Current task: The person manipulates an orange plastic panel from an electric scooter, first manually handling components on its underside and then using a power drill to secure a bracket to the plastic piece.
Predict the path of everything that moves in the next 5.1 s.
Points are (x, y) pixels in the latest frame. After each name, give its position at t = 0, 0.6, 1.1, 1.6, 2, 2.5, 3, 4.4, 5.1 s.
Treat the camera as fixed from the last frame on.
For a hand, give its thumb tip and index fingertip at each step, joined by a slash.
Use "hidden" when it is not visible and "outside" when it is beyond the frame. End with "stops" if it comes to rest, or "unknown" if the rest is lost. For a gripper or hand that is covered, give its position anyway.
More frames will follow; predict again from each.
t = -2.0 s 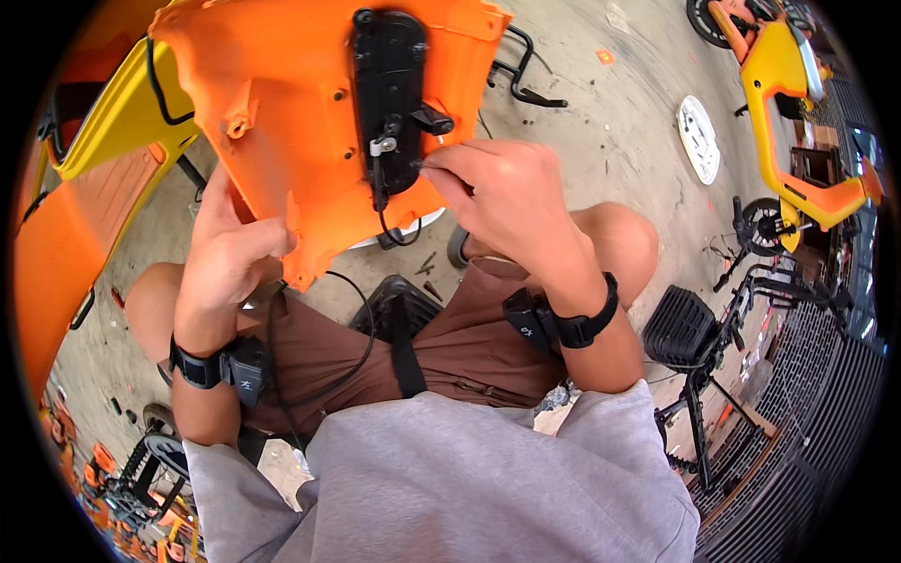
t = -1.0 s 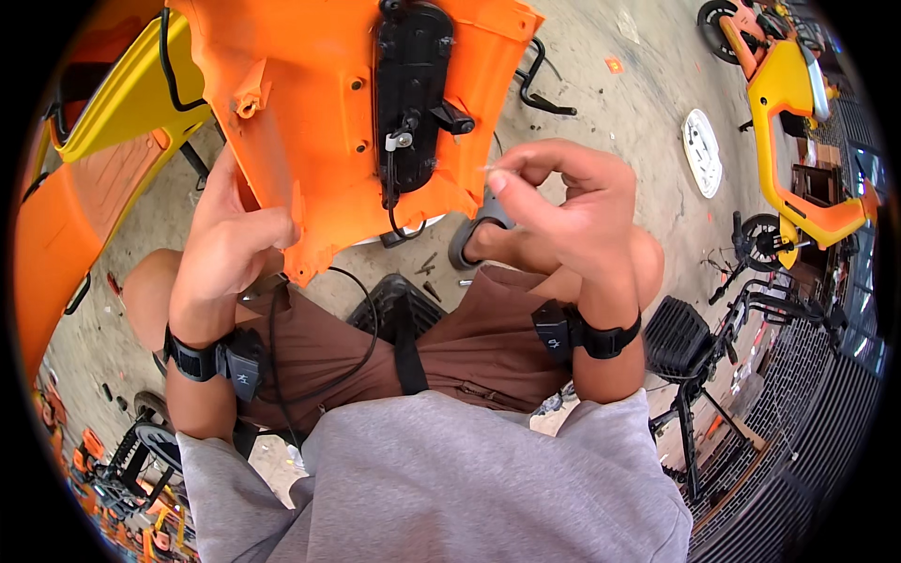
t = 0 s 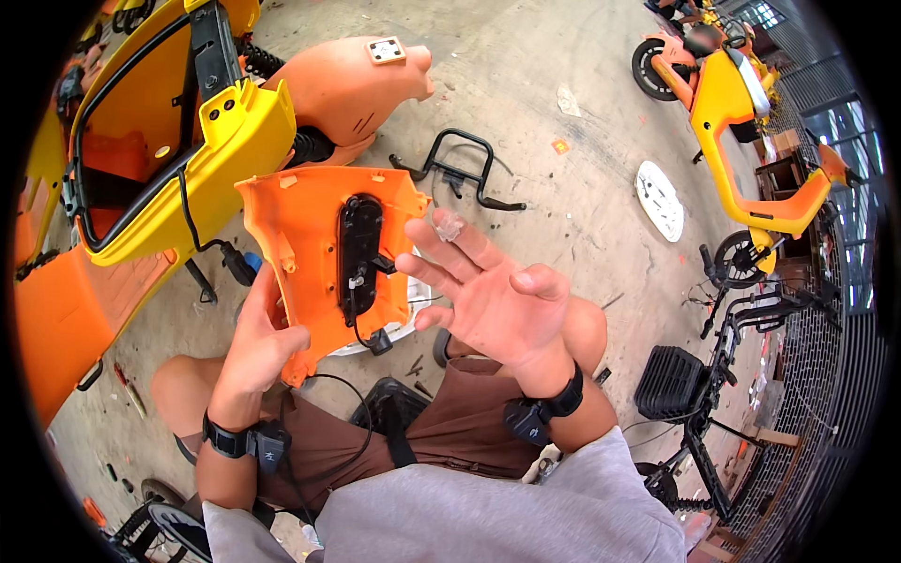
small clear plastic scrap: (448, 225) (453, 228) (378, 188) (403, 209) (389, 190) (410, 216) (418, 213) (432, 219) (434, 230)
left hand: (304, 338)/(301, 246) (302, 342)/(300, 244) (297, 342)/(297, 246) (304, 351)/(303, 257) (303, 354)/(306, 260) (303, 358)/(305, 265) (300, 359)/(302, 261) (303, 365)/(298, 276) (307, 370)/(297, 280)
right hand: (525, 278)/(433, 210) (526, 275)/(444, 205) (458, 258)/(433, 235) (416, 265)/(420, 248) (412, 270)/(414, 240) (416, 264)/(419, 242) (419, 256)/(421, 244) (413, 270)/(424, 248) (432, 260)/(436, 249)

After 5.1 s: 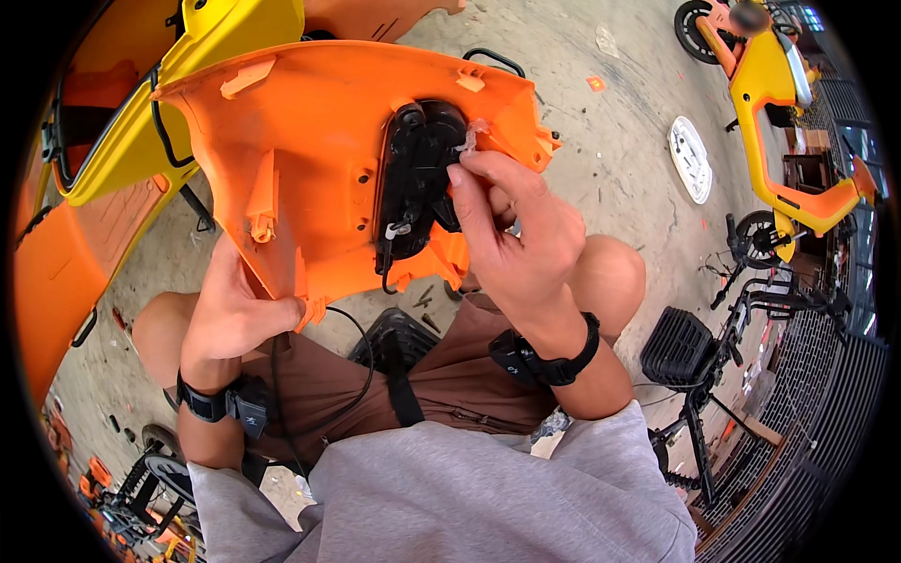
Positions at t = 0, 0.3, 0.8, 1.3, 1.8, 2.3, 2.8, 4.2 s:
orange plastic scooter panel with black fitting and cable: (359, 172) (360, 171) (357, 170) (358, 171) (368, 180) (390, 213) (364, 207) (359, 222)
small clear plastic scrap: (473, 135) (474, 128) (467, 140) (468, 141) (456, 177) hidden hidden hidden
left hand: (300, 306)/(293, 194) (296, 306)/(295, 198) (293, 309)/(295, 200) (294, 308)/(294, 198) (303, 302)/(305, 191) (345, 288)/(341, 198) (335, 258)/(339, 187) (349, 226)/(333, 200)
right hand: (466, 173)/(474, 159) (458, 178)/(476, 142) (456, 174)/(468, 153) (457, 169)/(477, 144) (441, 198)/(462, 186) (473, 213)/(474, 162) (665, 246)/(677, 203) (484, 357)/(489, 343)

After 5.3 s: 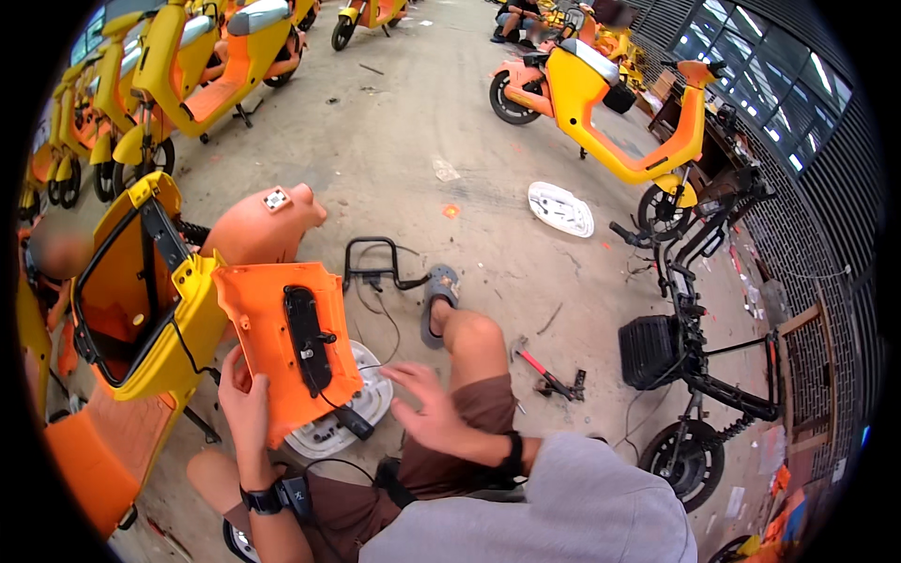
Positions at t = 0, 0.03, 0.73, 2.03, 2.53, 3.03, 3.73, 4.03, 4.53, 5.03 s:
orange plastic scooter panel with black fitting and cable: (289, 345) (288, 344) (269, 357) (228, 357) (229, 361) (228, 369) (232, 370) (230, 380) (247, 391) (248, 376)
left hand: (264, 379)/(249, 346) (262, 378)/(245, 343) (265, 423)/(235, 374) (236, 392)/(217, 376) (235, 394)/(222, 372) (224, 401)/(216, 380) (225, 409)/(213, 388) (214, 412)/(207, 392) (224, 421)/(216, 405) (257, 424)/(240, 401)
right hand: (403, 400)/(396, 368) (387, 400)/(380, 359) (346, 409)/(343, 395) (327, 457)/(315, 455) (332, 455)/(330, 458) (332, 437)/(339, 438) (332, 430)/(339, 418) (349, 400)/(351, 391) (336, 376)/(345, 362) (343, 358)/(354, 352)

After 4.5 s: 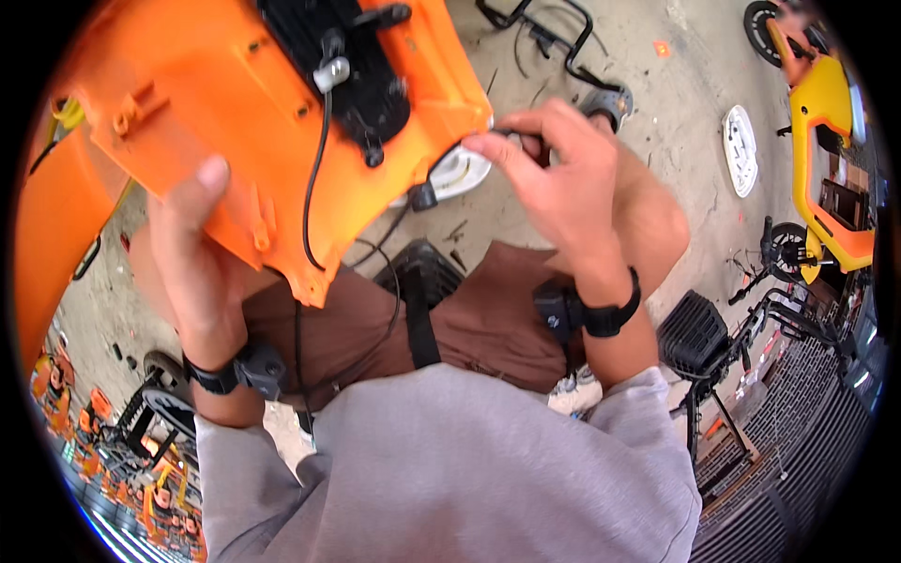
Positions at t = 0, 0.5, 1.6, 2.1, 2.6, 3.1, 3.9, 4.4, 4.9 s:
orange plastic scooter panel with black fitting and cable: (282, 106) (295, 77) (389, 112) (417, 143) (414, 141) (403, 154) (374, 140) (299, 87) (302, 83)
left hand: (201, 169)/(210, 123) (267, 191)/(257, 123) (376, 227)/(336, 148) (370, 238)/(354, 169) (346, 225)/(348, 124) (339, 232)/(346, 136) (326, 187)/(306, 125) (257, 145)/(220, 105) (248, 145)/(216, 107)
right hand: (473, 145)/(502, 131) (504, 123)/(523, 124) (478, 151)/(477, 130) (517, 147)/(512, 135) (564, 96)/(542, 87) (527, 137)/(521, 98) (550, 110)/(545, 83) (570, 111)/(569, 90) (485, 151)/(496, 123)

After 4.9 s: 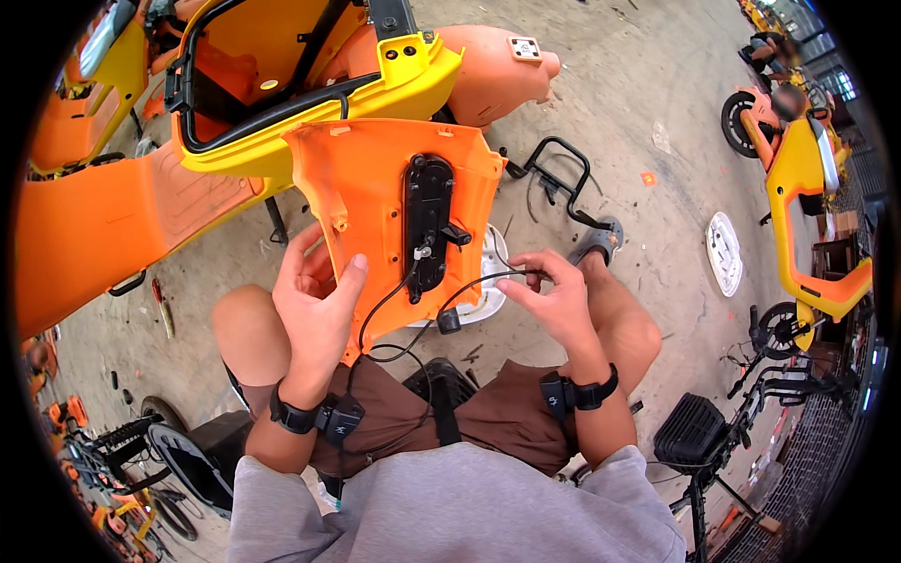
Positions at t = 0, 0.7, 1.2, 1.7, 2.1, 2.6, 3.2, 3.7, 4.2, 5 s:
orange plastic scooter panel with black fitting and cable: (398, 225) (368, 216) (371, 212) (393, 206) (394, 199) (375, 192) (375, 197) (390, 202) (408, 212) (390, 212)
left hand: (359, 259)/(329, 222) (334, 253)/(308, 220) (326, 257)/(305, 222) (362, 269)/(340, 229) (364, 270)/(346, 225) (353, 260)/(340, 222) (354, 270)/(337, 226) (373, 280)/(341, 236) (399, 289)/(362, 239) (353, 260)/(341, 227)
right hand: (507, 285)/(514, 265) (540, 297)/(531, 290) (479, 338)/(474, 303) (445, 358)/(445, 347) (451, 346)/(455, 341) (452, 338)/(462, 338) (463, 352)/(470, 338) (485, 314)/(515, 294) (491, 290)/(500, 277) (509, 283)/(515, 273)

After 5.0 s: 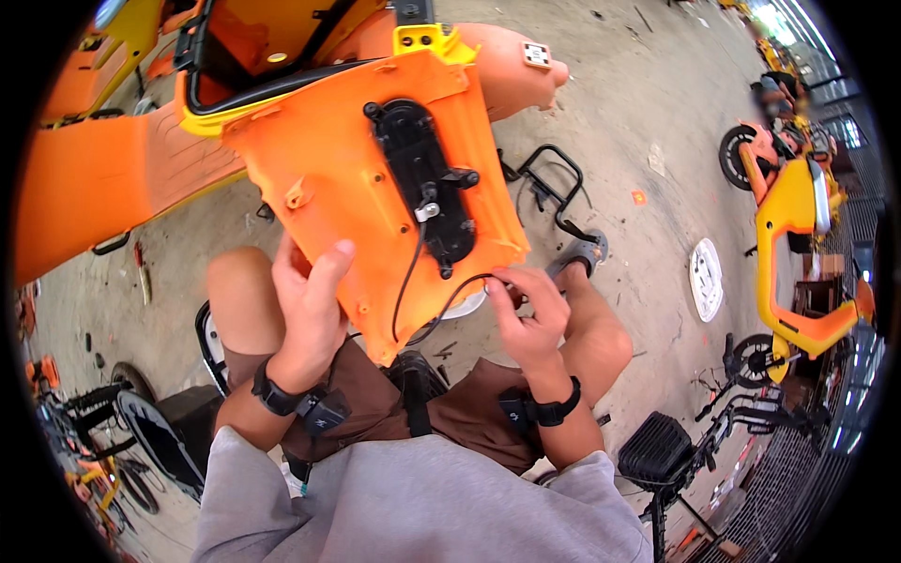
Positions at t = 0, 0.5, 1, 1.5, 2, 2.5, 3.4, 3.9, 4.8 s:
orange plastic scooter panel with black fitting and cable: (383, 197) (379, 192) (399, 221) (446, 267) (436, 265) (436, 265) (435, 288) (434, 255) (391, 170)
left hand: (341, 242)/(331, 207) (331, 242)/(323, 204) (351, 276)/(349, 221) (392, 311)/(398, 237) (391, 302)/(395, 236) (389, 306)/(392, 235) (392, 322)/(409, 255) (384, 284)/(381, 228) (333, 224)/(319, 195)
right hand: (493, 282)/(499, 273) (500, 279)/(518, 265) (480, 309)/(490, 291) (481, 331)/(486, 312) (493, 305)/(510, 297) (512, 284)/(532, 278) (521, 270)/(534, 267) (531, 264)/(533, 265) (469, 301)/(466, 275)

